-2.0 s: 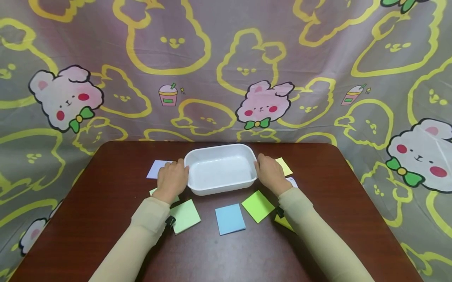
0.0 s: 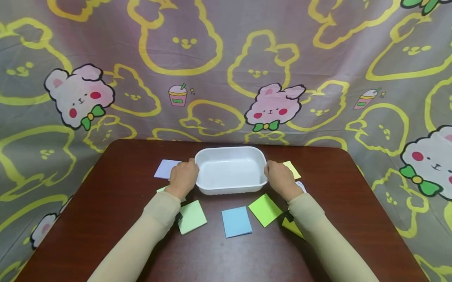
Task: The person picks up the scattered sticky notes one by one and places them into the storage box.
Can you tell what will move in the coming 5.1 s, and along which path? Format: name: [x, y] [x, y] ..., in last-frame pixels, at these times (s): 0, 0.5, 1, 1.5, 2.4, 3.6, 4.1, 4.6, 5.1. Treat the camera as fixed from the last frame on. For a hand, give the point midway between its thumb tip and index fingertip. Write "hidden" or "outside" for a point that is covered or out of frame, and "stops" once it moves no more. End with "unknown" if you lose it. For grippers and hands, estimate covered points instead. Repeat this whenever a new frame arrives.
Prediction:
left hand: [193, 166] [193, 164] [195, 162] [195, 162] [196, 163] [197, 162] [198, 159] [202, 164] [207, 169]
right hand: [267, 170] [269, 172] [270, 173] [270, 173] [270, 174] [269, 174] [269, 172] [265, 174] [261, 178]

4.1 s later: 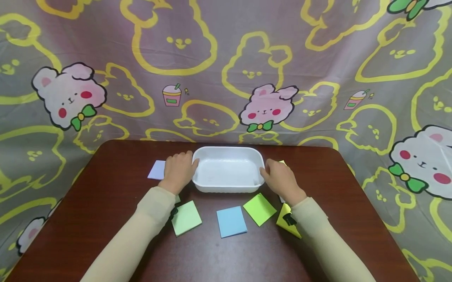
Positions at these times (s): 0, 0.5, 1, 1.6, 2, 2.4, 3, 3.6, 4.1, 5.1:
left hand: [193, 159] [197, 164] [201, 169] [208, 174] [213, 176] [219, 178] [225, 181] [230, 181] [235, 183] [245, 183]
right hand: [264, 171] [260, 174] [256, 177] [256, 181] [258, 183] [261, 182] [271, 181] [277, 177] [281, 175] [284, 169]

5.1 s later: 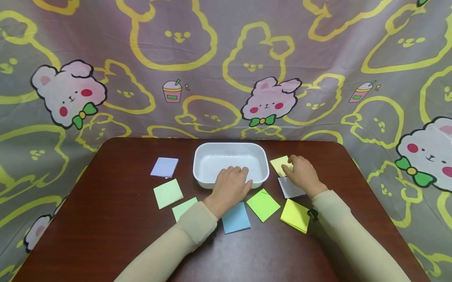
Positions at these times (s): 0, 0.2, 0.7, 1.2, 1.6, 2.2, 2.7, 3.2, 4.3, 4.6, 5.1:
pale yellow sticky note pad: [282, 166] [282, 166] [282, 166] [282, 165] [282, 165] [283, 163] [283, 162] [284, 159] [282, 154] [280, 152] [276, 152]
left hand: [248, 179] [249, 179] [253, 179] [253, 178] [252, 179] [254, 179] [256, 174] [259, 170] [257, 166] [255, 163] [252, 161]
right hand: [287, 164] [288, 164] [286, 165] [286, 168] [286, 164] [287, 163] [289, 156] [288, 153] [286, 150] [284, 149] [282, 149]

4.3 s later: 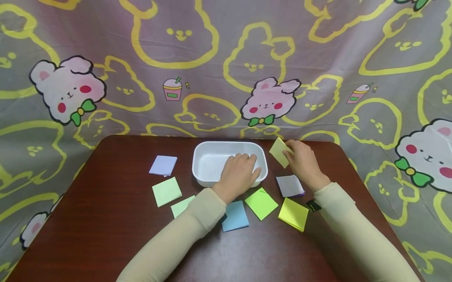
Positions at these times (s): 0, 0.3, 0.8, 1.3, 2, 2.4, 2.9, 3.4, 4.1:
pale yellow sticky note pad: [281, 153] [279, 150] [276, 150] [273, 150] [264, 154] [260, 157] [257, 161] [255, 163] [251, 165]
left hand: [257, 164] [254, 162] [252, 160] [248, 160] [240, 160] [238, 161] [237, 162] stops
right hand: [285, 149] [283, 148] [281, 148] [276, 150] [267, 154] [263, 158] [259, 161] [257, 162] [253, 163]

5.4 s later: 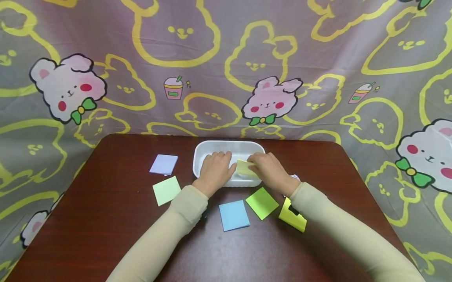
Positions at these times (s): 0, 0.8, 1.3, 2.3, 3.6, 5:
right hand: [248, 165] [248, 168] [250, 168] [247, 163] [240, 164] [232, 166]

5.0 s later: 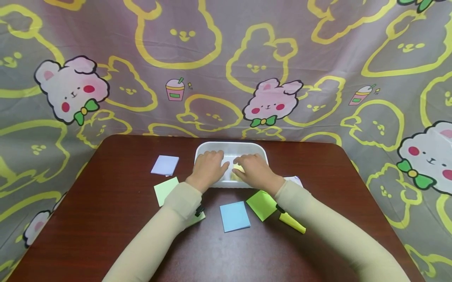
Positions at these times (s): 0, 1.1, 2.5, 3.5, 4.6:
left hand: [224, 162] [220, 162] [203, 160] [189, 159] [174, 158]
right hand: [233, 167] [226, 170] [216, 174] [210, 174] [201, 174]

